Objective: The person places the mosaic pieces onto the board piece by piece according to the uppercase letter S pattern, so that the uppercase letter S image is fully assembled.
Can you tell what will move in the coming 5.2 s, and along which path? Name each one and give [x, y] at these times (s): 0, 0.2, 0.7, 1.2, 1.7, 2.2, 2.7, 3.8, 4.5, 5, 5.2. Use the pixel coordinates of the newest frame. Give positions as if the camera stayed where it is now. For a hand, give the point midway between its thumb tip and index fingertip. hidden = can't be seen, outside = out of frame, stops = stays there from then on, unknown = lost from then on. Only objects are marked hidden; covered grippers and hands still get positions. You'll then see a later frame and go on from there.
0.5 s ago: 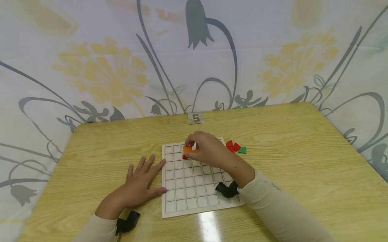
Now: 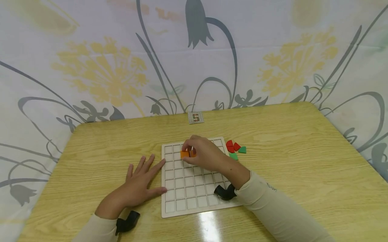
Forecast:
orange square tile: [184, 155] [184, 159] [186, 163] stops
right hand: [185, 157] [184, 161] [186, 165] [187, 165] [186, 165] [186, 165] [186, 164] [191, 157] [212, 145] [227, 136] [230, 137]

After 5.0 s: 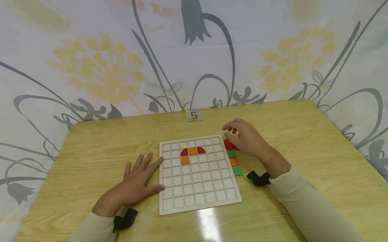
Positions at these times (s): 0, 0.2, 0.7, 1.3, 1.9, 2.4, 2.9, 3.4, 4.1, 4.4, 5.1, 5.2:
red quarter-circle tile: hidden hidden [235, 142] [235, 143] [235, 143] [234, 141] [232, 138] [217, 142] [189, 156] [189, 160] [185, 166] [186, 167]
right hand: [225, 133] [228, 135] [233, 142] [234, 144] [234, 144] [234, 142] [233, 139] [217, 145] [190, 158] [188, 162] [187, 167] [187, 168]

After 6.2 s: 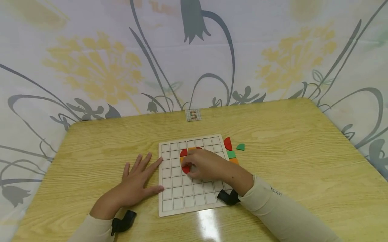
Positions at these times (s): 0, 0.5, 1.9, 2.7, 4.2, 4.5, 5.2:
orange square tile: [234, 162] [234, 162] [234, 162] [234, 162] [234, 161] [231, 159] [212, 158]
right hand: [187, 170] [187, 170] [192, 165] [229, 152] [235, 162] [231, 160] [212, 159]

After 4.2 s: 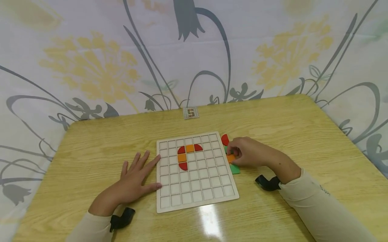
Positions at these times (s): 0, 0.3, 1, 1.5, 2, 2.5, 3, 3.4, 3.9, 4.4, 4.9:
orange square tile: [231, 158] [228, 156] [209, 155] [198, 158] [194, 164] stops
right hand: [232, 159] [228, 157] [209, 156] [198, 159] [194, 163] [194, 165] [193, 165] [193, 166] [194, 162] [207, 146] [220, 138]

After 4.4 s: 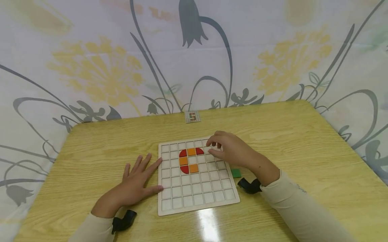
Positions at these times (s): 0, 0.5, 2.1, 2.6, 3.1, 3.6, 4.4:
red quarter-circle tile: [226, 141] [226, 141] [228, 142] [230, 141] [233, 142] [229, 140] [215, 145]
right hand: [209, 150] [221, 143] [229, 141] [231, 143] [232, 143] [229, 141] [216, 147]

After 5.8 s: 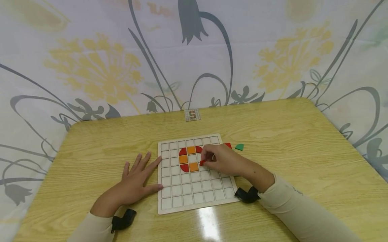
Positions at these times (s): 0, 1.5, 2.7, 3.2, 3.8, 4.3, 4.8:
right hand: [204, 163] [203, 165] [214, 148] [224, 143] [229, 153] [229, 153] [222, 155]

